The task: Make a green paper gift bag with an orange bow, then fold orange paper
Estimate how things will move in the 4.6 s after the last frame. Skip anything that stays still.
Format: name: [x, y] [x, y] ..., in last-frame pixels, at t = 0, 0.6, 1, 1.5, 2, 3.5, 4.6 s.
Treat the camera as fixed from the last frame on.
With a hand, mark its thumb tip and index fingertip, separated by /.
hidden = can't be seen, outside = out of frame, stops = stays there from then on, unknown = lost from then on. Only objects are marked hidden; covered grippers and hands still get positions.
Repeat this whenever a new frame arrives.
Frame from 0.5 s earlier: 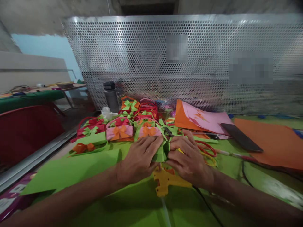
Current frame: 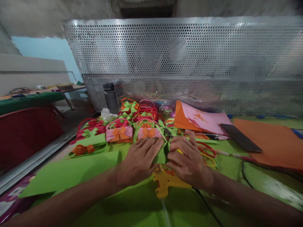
green paper gift bag with handle: [160, 155] [161, 149] [165, 155] [163, 147] [168, 134] [165, 137] [162, 143]
left hand: [163, 159]/[164, 141] [155, 150]/[158, 137] [160, 156]/[167, 142] [158, 153]/[161, 133] [149, 140]/[145, 133] [150, 143]/[148, 148] [158, 144]/[153, 132]
right hand: [169, 157]/[170, 162] [163, 155]/[167, 135] [171, 154]/[161, 142] [173, 147]/[167, 137] [172, 137]/[174, 127] [171, 141]/[171, 131] [179, 144]/[170, 133]

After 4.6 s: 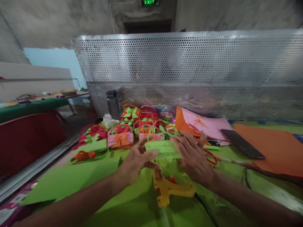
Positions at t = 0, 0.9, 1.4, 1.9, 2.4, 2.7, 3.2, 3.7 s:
green paper gift bag with handle: [162, 149] [161, 148] [159, 148] [142, 145] [137, 152] [138, 157] stops
left hand: [159, 150]/[154, 138] [152, 143]/[152, 142] [152, 146]/[151, 143] [137, 141]/[133, 142] [131, 145]/[126, 141] [130, 144]/[125, 134] [179, 197]/[175, 181] [175, 206]/[179, 188]
right hand: [180, 150]/[171, 139] [172, 143]/[168, 143] [169, 143]/[171, 145] [172, 143]/[172, 140] [179, 138]/[177, 134] [181, 135]/[179, 130] [182, 162]/[181, 161] [187, 157]/[188, 162]

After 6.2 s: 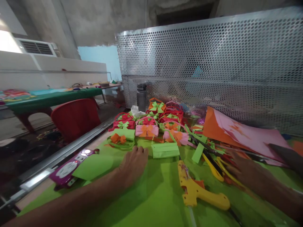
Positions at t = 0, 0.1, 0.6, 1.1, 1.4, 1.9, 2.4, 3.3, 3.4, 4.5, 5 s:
orange paper bow: [118, 139] [118, 139] [118, 139] [118, 139] [117, 138] [141, 133] [155, 171] [140, 156] [144, 160] [143, 150] [143, 150]
large green paper sheet: [103, 165] [105, 161] [106, 161] [112, 156] stops
small green paper strip: [198, 153] [198, 153] [198, 153] [198, 153] [198, 153] [198, 153] [198, 153] [198, 153] [198, 153] [203, 147] hidden
left hand: [140, 156]/[144, 155] [139, 152]/[142, 151] [140, 151]/[143, 148] [137, 139]/[133, 139] [138, 142]/[134, 143] [152, 151]/[151, 144] unknown
right hand: [228, 164]/[224, 151] [227, 164]/[224, 151] [230, 162]/[229, 151] [229, 164]/[229, 160] [229, 163]/[228, 158] [228, 163]/[227, 156] [230, 164]/[228, 157] [230, 165]/[228, 158] unknown

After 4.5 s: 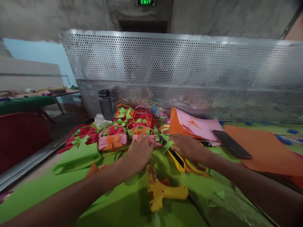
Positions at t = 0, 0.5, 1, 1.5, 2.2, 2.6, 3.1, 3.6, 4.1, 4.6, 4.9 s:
small green paper strip: [167, 147] hidden hidden hidden hidden [178, 136] [183, 144] [172, 147] stops
left hand: [147, 150]/[151, 146] [157, 161]/[155, 158] [162, 165]/[158, 162] stops
right hand: [172, 148]/[169, 142] [158, 149]/[158, 146] [168, 154]/[162, 149] unknown

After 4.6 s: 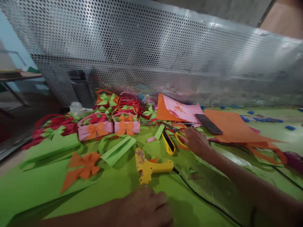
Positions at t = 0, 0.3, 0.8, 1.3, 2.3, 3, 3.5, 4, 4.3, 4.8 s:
green paper gift bag with handle: [118, 150] [118, 150] [118, 150] [118, 150] [116, 154] [130, 149] [130, 150] [129, 137] [151, 124] [152, 129]
yellow hot glue gun: [150, 168] [149, 169] [161, 159] [172, 165] stops
left hand: outside outside outside/[166, 223] [175, 225]/[163, 218] [169, 210]/[158, 204] [166, 190]/[159, 191] [162, 184]/[156, 189] [158, 176]/[157, 184] [144, 143]/[145, 152] [140, 134]/[138, 133]
right hand: [183, 136]/[183, 134] [163, 172]/[168, 164] [173, 162]/[175, 162] [173, 152]/[175, 155] [126, 139]/[130, 142] [150, 133]/[157, 138] [140, 139]/[142, 142] [143, 132]/[149, 135] [163, 123]/[169, 129] [165, 128]/[172, 135]

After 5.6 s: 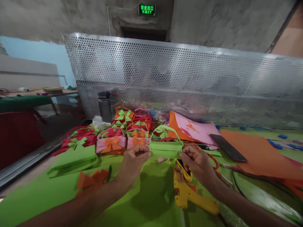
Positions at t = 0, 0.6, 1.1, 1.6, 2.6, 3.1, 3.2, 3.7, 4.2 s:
green paper gift bag with handle: [166, 150] [167, 149] [165, 150] [166, 152] [168, 154] [167, 156] [166, 159] [163, 161] [158, 151]
left hand: [153, 152]/[150, 153] [154, 153]/[153, 154] [153, 151]/[150, 155] [156, 154]/[151, 157] [158, 155]/[152, 158] [159, 157]/[151, 146] [160, 159]/[154, 146] [160, 163]/[155, 152] [154, 151]/[150, 143]
right hand: [178, 153]/[184, 160] [178, 154]/[184, 163] [180, 152]/[184, 162] [180, 152]/[185, 162] [178, 157]/[175, 146] [179, 157]/[175, 149] [178, 158]/[175, 150] [176, 160]/[172, 151] [180, 160]/[182, 164]

